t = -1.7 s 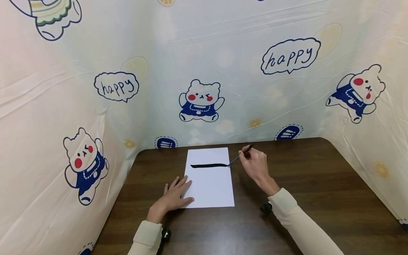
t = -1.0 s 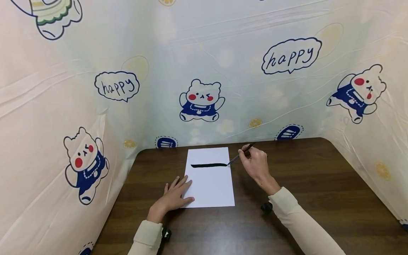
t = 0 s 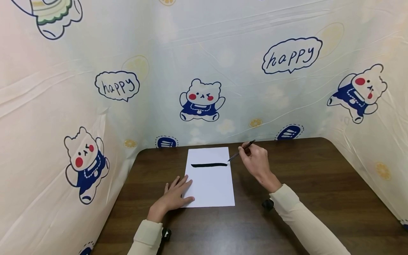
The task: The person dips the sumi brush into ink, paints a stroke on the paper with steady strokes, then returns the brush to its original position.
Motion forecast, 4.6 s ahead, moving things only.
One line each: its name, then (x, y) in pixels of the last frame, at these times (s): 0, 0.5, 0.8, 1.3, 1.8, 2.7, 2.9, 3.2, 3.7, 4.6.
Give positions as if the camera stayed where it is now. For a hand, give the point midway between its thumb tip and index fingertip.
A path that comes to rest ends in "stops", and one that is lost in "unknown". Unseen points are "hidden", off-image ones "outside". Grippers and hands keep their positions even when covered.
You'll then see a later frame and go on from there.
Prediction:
dark sumi brush: (242, 151) (244, 149) (247, 147) (256, 143) (263, 143) (272, 141) (273, 142) (273, 146) (273, 149) (272, 152)
right hand: (234, 149) (237, 146) (240, 145) (249, 141) (257, 141) (264, 142) (264, 143) (264, 146) (265, 150) (266, 153)

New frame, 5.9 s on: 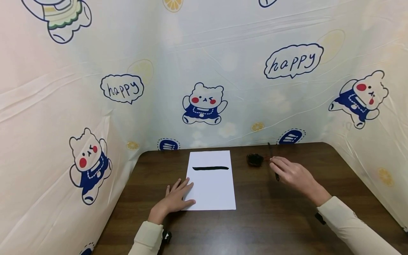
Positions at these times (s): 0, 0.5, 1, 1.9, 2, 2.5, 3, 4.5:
dark sumi brush: (273, 162) (273, 164) (272, 167) (270, 171) (270, 172) (269, 176) (269, 179) (268, 180)
right hand: (268, 166) (267, 170) (268, 173) (265, 178) (265, 179) (265, 181) (264, 183) (263, 185)

